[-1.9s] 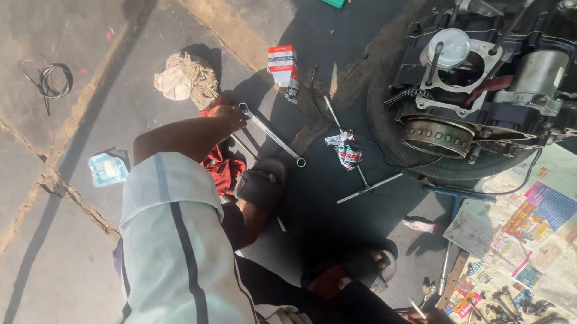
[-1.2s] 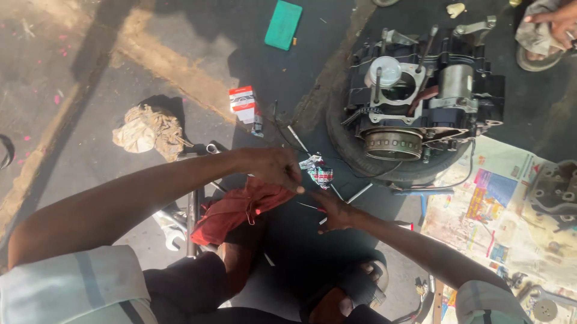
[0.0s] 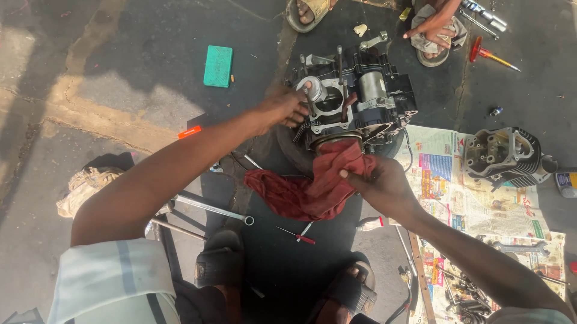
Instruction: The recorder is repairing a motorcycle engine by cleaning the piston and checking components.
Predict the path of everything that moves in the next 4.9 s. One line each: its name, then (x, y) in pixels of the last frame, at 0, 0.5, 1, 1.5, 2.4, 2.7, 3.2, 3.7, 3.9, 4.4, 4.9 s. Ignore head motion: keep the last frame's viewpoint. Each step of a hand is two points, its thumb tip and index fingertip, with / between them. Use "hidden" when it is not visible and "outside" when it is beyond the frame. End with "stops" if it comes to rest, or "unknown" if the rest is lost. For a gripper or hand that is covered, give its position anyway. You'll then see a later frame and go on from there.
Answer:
red cloth rag: (311, 189) (304, 170) (306, 172) (322, 148) (313, 157) (317, 165) (316, 163) (296, 160) (298, 158) stops
silver piston: (311, 89) (323, 84) (328, 79) (337, 88) (338, 79) (343, 84) (327, 85) (324, 86) (324, 86) (315, 84) (321, 83)
left hand: (307, 85)/(305, 103) (319, 80)/(314, 99) (308, 86)/(313, 89) (311, 83)/(305, 83) (327, 99)/(329, 92) (314, 108)/(337, 95) (318, 101)/(330, 77) (310, 99)/(321, 88) (312, 101)/(321, 91) (306, 100)/(311, 97) (310, 100)/(307, 99)
right hand: (344, 175)/(348, 164) (333, 153)/(329, 141) (307, 127)/(312, 96) (316, 156)/(320, 133) (305, 159)/(320, 141) (293, 148)/(313, 141) (343, 149)/(352, 129) (306, 149)/(313, 133) (301, 167)/(313, 161) (295, 142)/(310, 136) (300, 150)/(321, 147)

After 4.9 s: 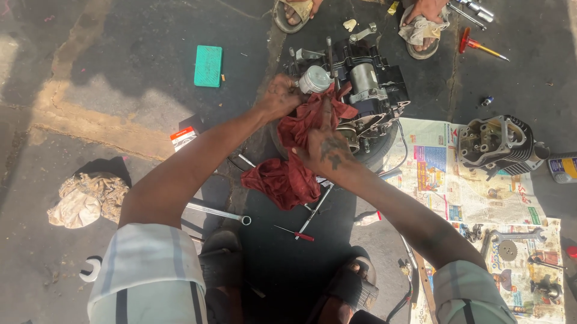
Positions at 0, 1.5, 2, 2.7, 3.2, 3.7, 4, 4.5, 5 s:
red cloth rag: (293, 153) (295, 152) (289, 152) (294, 158) (293, 157) (291, 157) (296, 147) (345, 156) (324, 149)
left hand: (303, 98)/(300, 98) (301, 99)/(295, 105) (299, 98)/(303, 93) (298, 106)/(315, 79) (298, 105)/(311, 78) (295, 98)/(305, 78) (297, 96)/(305, 77) (307, 126)/(315, 71) (306, 139)/(314, 71)
right hand: (297, 147)/(317, 144) (304, 144)/(321, 139) (307, 146)/(323, 126) (320, 161)/(340, 157) (318, 140)/(335, 139) (312, 149)/(322, 139) (310, 192)/(292, 175) (384, 148)/(391, 151) (355, 157)/(352, 140)

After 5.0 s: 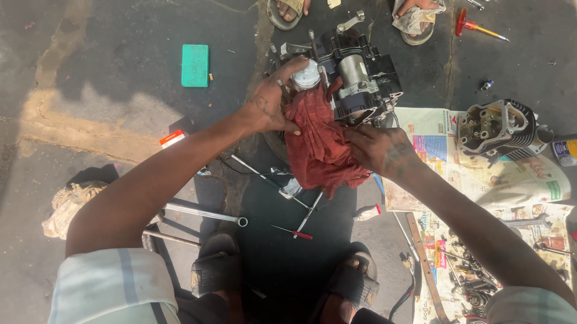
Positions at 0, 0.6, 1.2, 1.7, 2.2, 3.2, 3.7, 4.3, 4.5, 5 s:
red cloth rag: (320, 142) (317, 149) (318, 156) (355, 159) stops
silver piston: (305, 75) (311, 80) (302, 78) (289, 68) (287, 77) (307, 91) stops
tiny wire circlip: hidden hidden hidden hidden (428, 180) (335, 164) (316, 118) (315, 110) (312, 110) hidden
left hand: (300, 133)/(305, 62) (296, 135)/(311, 66) (305, 103)/(302, 65) (290, 101)/(282, 47) (288, 105)/(289, 62) (309, 121)/(317, 72) stops
right hand: (352, 150)/(349, 132) (347, 141)/(347, 129) (317, 156)/(320, 116) (455, 183)/(454, 185) (427, 181)/(428, 185) (343, 166)/(339, 160) (314, 125)/(316, 116) (319, 120)/(318, 111) (315, 125)/(315, 113) (313, 118)/(314, 113)

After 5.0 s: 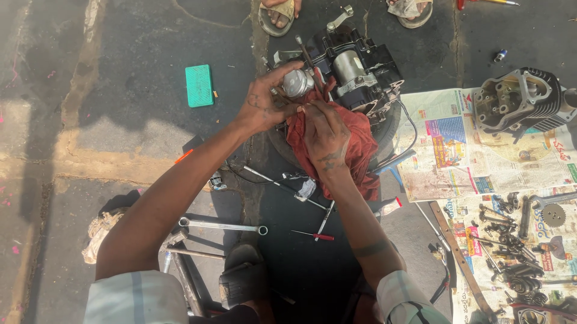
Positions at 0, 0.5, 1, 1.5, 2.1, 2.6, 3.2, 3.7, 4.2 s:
left hand: (305, 112)/(303, 64) (306, 107)/(301, 63) (301, 109)/(304, 63) (298, 104)/(306, 64) (298, 106)/(304, 64) (301, 104)/(302, 61) (299, 107)/(301, 64) (300, 103)/(294, 63) (301, 107)/(297, 78)
right hand: (309, 111)/(309, 106) (311, 113)/(309, 104) (308, 114)/(305, 106) (307, 108)/(306, 102) (309, 109)/(308, 101) (309, 108)/(310, 99) (311, 104)/(317, 103) (307, 102)/(313, 101) (308, 247)/(311, 241)

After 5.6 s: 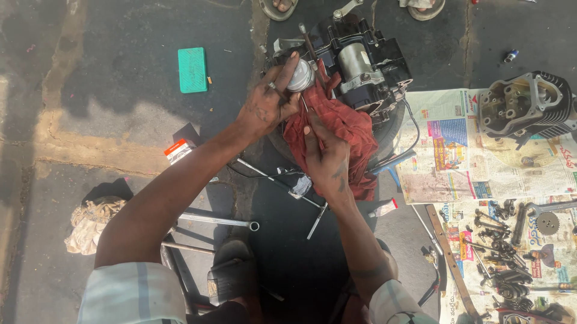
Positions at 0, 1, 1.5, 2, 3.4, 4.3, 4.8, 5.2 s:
silver piston: (300, 76) (298, 74) (292, 74) (289, 73) (299, 95) stops
small red-handled screwdriver: (307, 110) (304, 102) (300, 96) (306, 94) hidden (372, 147) hidden hidden
tiny wire circlip: hidden hidden hidden hidden hidden hidden (293, 172) (342, 189)
left hand: (298, 96)/(295, 54) (295, 95)/(292, 53) (292, 94)/(288, 53) (293, 92)/(286, 51) (102, 126)/(104, 125) (151, 107)/(145, 108) (282, 167)/(281, 159) (333, 193)/(341, 179)
right hand: (308, 131)/(312, 114) (310, 135)/(310, 104) (314, 114)/(306, 97) (315, 101)/(305, 90) unknown

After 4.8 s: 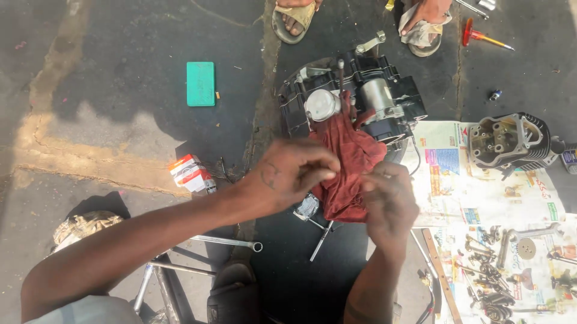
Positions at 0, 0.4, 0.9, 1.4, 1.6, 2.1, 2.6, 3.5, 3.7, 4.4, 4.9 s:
silver piston: (322, 105) (322, 105) (322, 105) (322, 105) (322, 105) (336, 111) (336, 110) (337, 112) (338, 112) (340, 113) (343, 113)
small red-handled screwdriver: hidden hidden hidden hidden (361, 206) (336, 155) (333, 153) (334, 149) (333, 151) (331, 150) (329, 154)
tiny wire circlip: (339, 174) (368, 193) (362, 184) (348, 171) (346, 171) hidden hidden hidden hidden hidden hidden
left hand: (330, 169)/(329, 162) (364, 195)/(367, 184) (361, 185)/(357, 186) (348, 167)/(339, 176) (347, 165)/(339, 175) (326, 140)/(335, 85) (327, 134)/(350, 91) (331, 129)/(350, 93) (331, 129)/(347, 93) (332, 131)/(348, 93) (334, 132)/(351, 93)
right hand: (375, 182)/(371, 174) (365, 200)/(369, 190) (366, 190)/(372, 175) (350, 179)/(353, 174) (347, 179)/(350, 174) (342, 137)/(346, 134) (340, 139)/(339, 128) (339, 136)/(341, 128) (340, 132)/(345, 127) (342, 133)/(347, 126) (344, 133)/(349, 131)

